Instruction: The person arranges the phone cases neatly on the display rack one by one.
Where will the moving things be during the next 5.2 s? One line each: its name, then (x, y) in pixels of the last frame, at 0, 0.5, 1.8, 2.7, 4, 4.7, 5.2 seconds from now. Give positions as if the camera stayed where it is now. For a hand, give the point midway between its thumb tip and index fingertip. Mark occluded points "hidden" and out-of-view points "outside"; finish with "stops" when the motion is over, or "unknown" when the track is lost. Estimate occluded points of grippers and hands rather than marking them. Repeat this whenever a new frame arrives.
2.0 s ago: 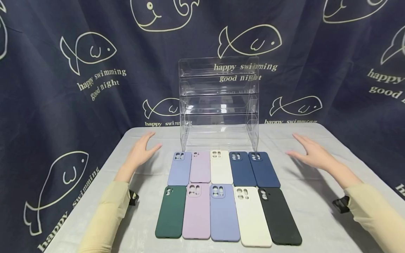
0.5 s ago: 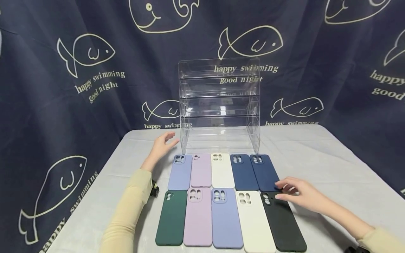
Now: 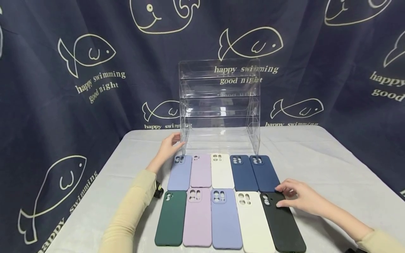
black phone case: (283, 221) (283, 223) (286, 216) (281, 159) (264, 88) (251, 64) (241, 52)
right hand: (281, 200) (283, 202) (289, 191) (295, 140) (280, 70) (267, 47) (256, 35)

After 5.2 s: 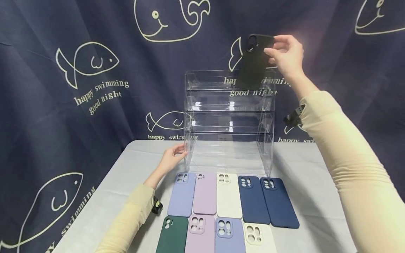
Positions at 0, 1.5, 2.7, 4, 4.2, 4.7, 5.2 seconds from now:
black phone case: (255, 62) (246, 65) stops
right hand: (273, 43) (260, 58) (256, 59) (267, 81) (268, 91) (275, 122) (273, 150)

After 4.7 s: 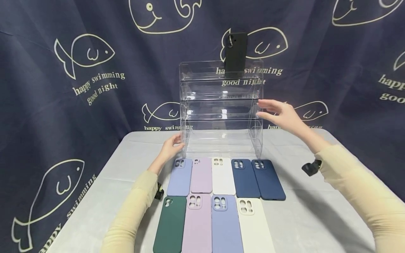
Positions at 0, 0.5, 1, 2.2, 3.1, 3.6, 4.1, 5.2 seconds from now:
white phone case: (254, 227) (254, 227) (254, 227) (254, 227) (256, 231) (257, 231) (260, 227) (262, 192)
right hand: (262, 107) (260, 133) (256, 157) (258, 199) (260, 209) (263, 214) (269, 208) (273, 167)

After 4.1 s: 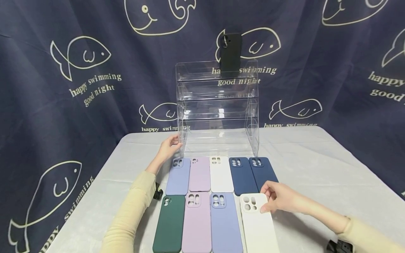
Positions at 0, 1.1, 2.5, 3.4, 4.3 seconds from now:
white phone case: (259, 225) (259, 189) (248, 142) (235, 110) (222, 75)
right hand: (266, 204) (269, 164) (261, 121) (248, 89) (237, 55)

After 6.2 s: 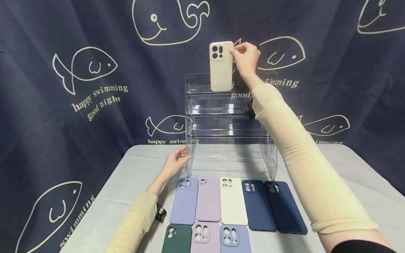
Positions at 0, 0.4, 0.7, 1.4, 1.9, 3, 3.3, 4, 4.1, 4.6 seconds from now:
right hand: (236, 48) (235, 54) (243, 57) (257, 65) (261, 79) (276, 111) (274, 125) (263, 156) (261, 162) (252, 187)

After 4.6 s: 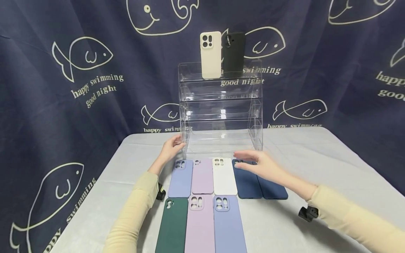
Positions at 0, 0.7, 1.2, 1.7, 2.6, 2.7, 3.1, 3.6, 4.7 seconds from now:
periwinkle blue phone case: (229, 226) (229, 226) (229, 226) (230, 230) (230, 228) (231, 227) (234, 217) (236, 207) (236, 168)
right hand: (239, 160) (233, 191) (234, 198) (236, 204) (240, 209) (241, 207) (241, 193) (244, 183) (249, 145)

